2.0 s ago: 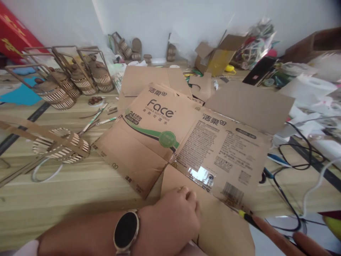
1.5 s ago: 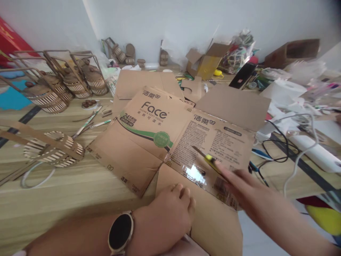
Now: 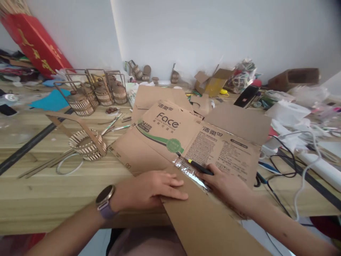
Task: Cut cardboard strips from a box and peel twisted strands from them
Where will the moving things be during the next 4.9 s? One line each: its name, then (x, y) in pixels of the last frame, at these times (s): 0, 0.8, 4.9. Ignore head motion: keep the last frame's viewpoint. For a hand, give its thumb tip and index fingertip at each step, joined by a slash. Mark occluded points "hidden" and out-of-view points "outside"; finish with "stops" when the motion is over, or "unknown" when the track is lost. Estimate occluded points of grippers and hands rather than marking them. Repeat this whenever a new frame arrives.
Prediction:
flattened cardboard box with Face logo: (186, 146) (187, 144) (213, 108)
yellow and black utility knife: (197, 166) (192, 176) (187, 194)
left hand: (170, 197)/(187, 195) (168, 201)/(182, 191) (132, 98)/(139, 97)
right hand: (210, 181)/(195, 175) (218, 190)/(195, 173) unknown

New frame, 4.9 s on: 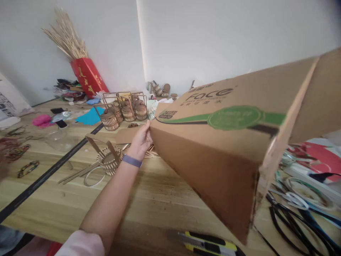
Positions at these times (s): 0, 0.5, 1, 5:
flattened cardboard box with Face logo: (240, 135) (184, 80) (189, 110) hidden
open woven cardboard basket with tall handle: (111, 161) (111, 161) (111, 161) (94, 143)
left hand: (152, 120)/(157, 120) (205, 129)/(210, 130) (204, 143)/(215, 146) (82, 120)/(83, 114)

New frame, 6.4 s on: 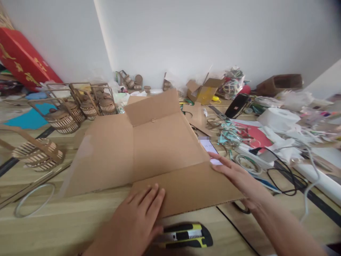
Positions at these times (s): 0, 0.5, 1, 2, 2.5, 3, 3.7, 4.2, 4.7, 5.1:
flattened cardboard box with Face logo: (152, 153) (149, 142) (148, 151) (144, 156) (147, 159) (151, 156) (152, 154) stops
yellow and black utility knife: (184, 235) (184, 235) (184, 235) (175, 234) (161, 202) (150, 179) (141, 186) (140, 185) (137, 186) (136, 186)
blue hot glue gun: hidden (190, 170) (193, 161) (199, 147) stops
left hand: (154, 224)/(161, 193) (147, 184)/(154, 174) (133, 206)/(161, 189) (147, 212)/(161, 198) (161, 239)/(161, 207) (159, 241)/(155, 201) (154, 234)/(151, 201) (154, 232)/(148, 195) (154, 236)/(148, 194) (153, 233)/(148, 195)
right hand: (212, 163)/(206, 155) (187, 169)/(188, 160) unknown

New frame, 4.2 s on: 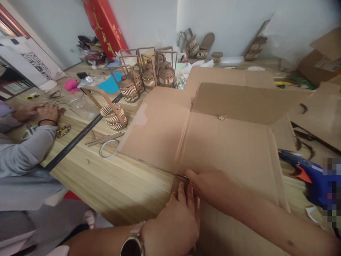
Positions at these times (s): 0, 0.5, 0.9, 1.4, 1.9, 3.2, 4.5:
yellow and black utility knife: (186, 178) (185, 179) (184, 178) (185, 178) (188, 180) (209, 188) hidden
left hand: (198, 241)/(196, 197) (195, 242)/(196, 195) (197, 241)/(196, 196) (196, 243)/(197, 196) (196, 244)/(196, 197) (193, 243)/(195, 198) (189, 247)/(194, 197)
right hand: (197, 185)/(194, 183) (199, 188)/(193, 185) (198, 190)/(192, 185) (199, 190)/(194, 186) (204, 192)/(198, 188) (232, 197)/(210, 190) unknown

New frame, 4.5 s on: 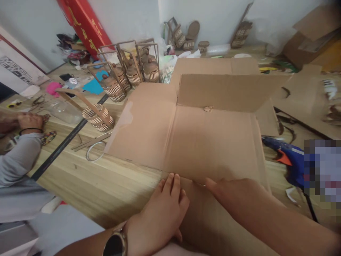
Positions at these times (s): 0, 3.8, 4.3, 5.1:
yellow and black utility knife: hidden (261, 198) (180, 175) (173, 173)
left hand: (179, 238)/(184, 190) (188, 241)/(191, 190) (181, 232)/(177, 187) (183, 232)/(178, 187)

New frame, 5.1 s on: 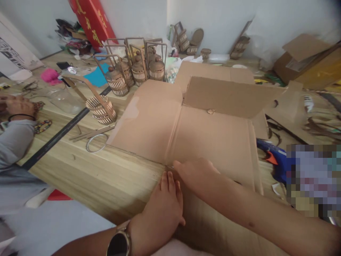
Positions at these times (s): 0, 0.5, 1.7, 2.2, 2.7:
yellow and black utility knife: (174, 168) (184, 171) hidden hidden (269, 180)
left hand: (181, 222)/(177, 181) (180, 224)/(177, 182) (174, 221)/(173, 182) (172, 219)/(174, 182) (173, 216)/(174, 181)
right hand: (187, 177)/(183, 174) (199, 177)/(191, 177) unknown

